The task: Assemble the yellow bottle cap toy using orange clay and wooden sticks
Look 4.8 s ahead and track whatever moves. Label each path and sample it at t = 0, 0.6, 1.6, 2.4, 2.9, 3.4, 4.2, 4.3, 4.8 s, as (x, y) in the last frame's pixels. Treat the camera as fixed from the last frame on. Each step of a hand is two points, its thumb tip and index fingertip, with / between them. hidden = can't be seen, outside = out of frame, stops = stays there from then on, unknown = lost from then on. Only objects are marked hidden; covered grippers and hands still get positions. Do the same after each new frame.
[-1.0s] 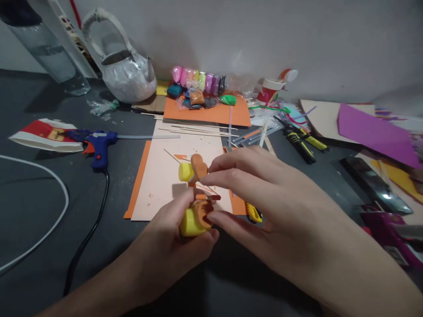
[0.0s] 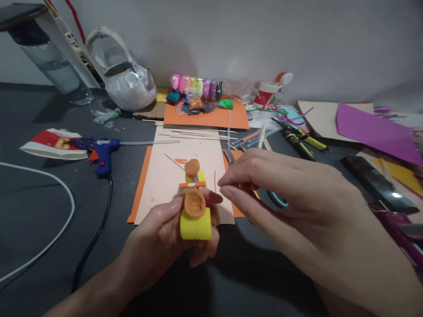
yellow bottle cap and orange clay toy: (195, 201) (195, 202) (183, 195) (196, 211) (199, 219) (204, 224) (206, 222) stops
yellow utility knife: (251, 190) (251, 190) (251, 190) (285, 194) (291, 223) (286, 228) (275, 225) (274, 223) (269, 221)
left hand: (194, 195)/(221, 201) (189, 193)/(216, 229) (216, 222)/(208, 193) (215, 241)/(221, 221) (212, 258)/(222, 233) (221, 269)/(224, 236) (228, 264)/(217, 239) (227, 265)/(217, 239) (229, 258)/(216, 247)
right hand: (224, 188)/(225, 201) (204, 202)/(211, 206) (258, 158)/(262, 165) (296, 216)/(264, 192) (294, 231)/(279, 212) (285, 238)/(268, 217) (287, 233)/(269, 214) (288, 231)/(270, 213) (285, 230)/(268, 209)

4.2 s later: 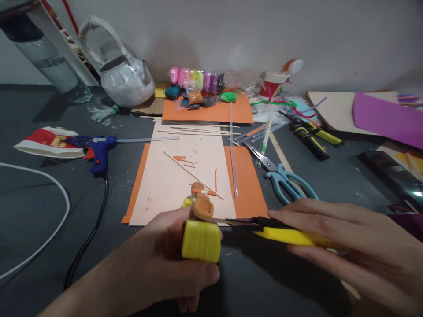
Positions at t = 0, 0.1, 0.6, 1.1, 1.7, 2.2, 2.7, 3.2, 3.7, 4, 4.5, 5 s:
yellow bottle cap and orange clay toy: (202, 225) (202, 224) (202, 221) (202, 222) (200, 231) (209, 221) (205, 214) (197, 213) (192, 230) (196, 240) (195, 240) (193, 236)
yellow utility knife: (281, 232) (279, 230) (274, 227) (274, 228) (281, 230) (275, 228) (268, 225) (267, 227) (266, 229) (258, 228) stops
left hand: (225, 275)/(214, 243) (224, 276)/(214, 244) (226, 268)/(212, 254) (226, 270)/(211, 266) (215, 294)/(218, 253) (191, 197)/(227, 253) (208, 224)/(223, 235) (178, 184)/(228, 215) (192, 195)/(211, 214) (200, 209)/(200, 238) (194, 205)/(204, 235) (201, 210)/(218, 241)

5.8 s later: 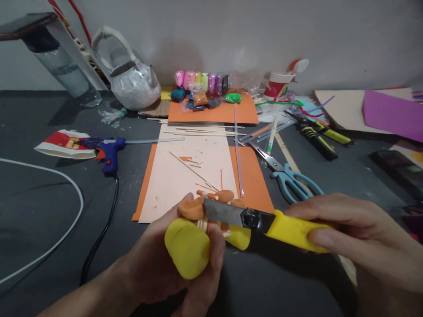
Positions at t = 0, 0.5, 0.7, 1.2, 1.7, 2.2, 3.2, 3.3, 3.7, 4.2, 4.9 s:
yellow bottle cap and orange clay toy: (202, 229) (198, 222) (201, 221) (212, 218) (214, 217) stops
yellow utility knife: (272, 225) (276, 223) (278, 219) (279, 222) (273, 216) stops
left hand: (204, 200)/(212, 246) (191, 183)/(233, 244) (188, 185)/(235, 245) (192, 184)/(236, 244) (228, 243)/(235, 278) (221, 227)/(237, 280) (222, 226)/(246, 230) (223, 224)/(249, 240) (227, 226)/(235, 278) (227, 228)/(242, 278) (227, 231)/(236, 277)
right hand: (298, 225)/(281, 227) (300, 220)/(286, 225) (303, 221)/(286, 221) (309, 224)/(286, 217) (303, 218)/(283, 209) (299, 218)/(281, 209) (296, 219)/(280, 212) (294, 221)/(280, 212) (293, 222)/(280, 212) (298, 222)/(284, 213) (295, 223)/(282, 213)

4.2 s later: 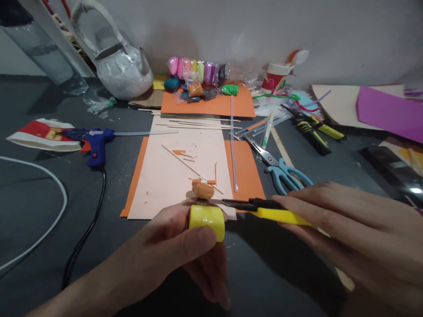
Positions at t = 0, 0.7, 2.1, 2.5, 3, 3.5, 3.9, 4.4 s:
yellow bottle cap and orange clay toy: (206, 210) (205, 210) (192, 189) (192, 201) (200, 215) (202, 212) (197, 206) (195, 206)
yellow utility knife: (264, 210) (263, 209) (282, 216) (264, 162) (253, 172) stops
left hand: (219, 224)/(232, 275) (218, 228)/(226, 275) (204, 216)/(214, 193) (186, 188)/(220, 202) (192, 201)/(231, 222) (200, 228)/(223, 213) (198, 234)/(224, 203) (207, 234)/(225, 201)
right hand: (292, 217)/(278, 207) (288, 217)/(276, 208) (294, 220)/(282, 214) (273, 171)/(267, 166) (262, 177)/(260, 176) (263, 218)/(257, 222) (224, 229)/(224, 224) (218, 227)/(214, 233)

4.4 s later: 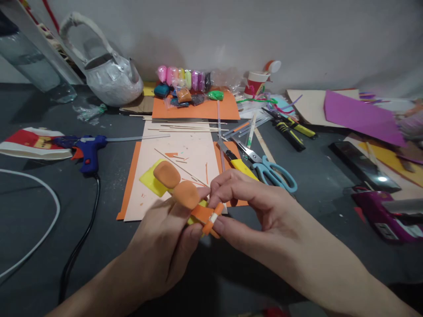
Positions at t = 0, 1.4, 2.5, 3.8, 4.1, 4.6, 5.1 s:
yellow bottle cap and orange clay toy: (187, 199) (186, 197) (205, 218) (178, 198) (178, 193) (177, 192) (175, 189)
left hand: (199, 223)/(214, 193) (188, 215)/(202, 190) (189, 207)/(214, 224) (190, 187)/(195, 190) (186, 186)/(194, 190) (181, 180)/(192, 191) (177, 177)/(193, 193)
right hand: (208, 215)/(204, 219) (235, 203)/(217, 206) (225, 230)/(217, 228) unknown

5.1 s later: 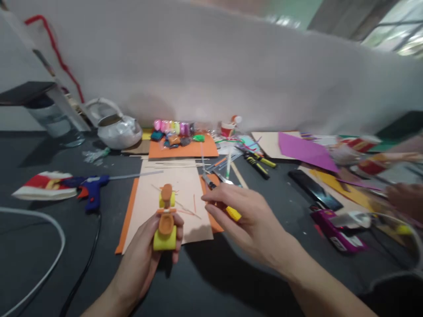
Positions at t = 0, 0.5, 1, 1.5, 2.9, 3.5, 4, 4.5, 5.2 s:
left hand: (168, 210)/(179, 221) (168, 215)/(182, 233) (170, 222)/(179, 239) (171, 231)/(173, 230) (184, 227)/(185, 226) (184, 236)/(186, 213) (183, 235)/(185, 212) (182, 237)/(182, 208) (180, 242)/(181, 213)
right hand: (207, 207)/(200, 208) (181, 231)/(171, 228) (183, 227)/(180, 236) (179, 220)/(172, 226) (185, 221)/(174, 224) (180, 220)/(167, 209) (179, 221)/(168, 225) (178, 223)/(170, 230) (184, 225)/(177, 220)

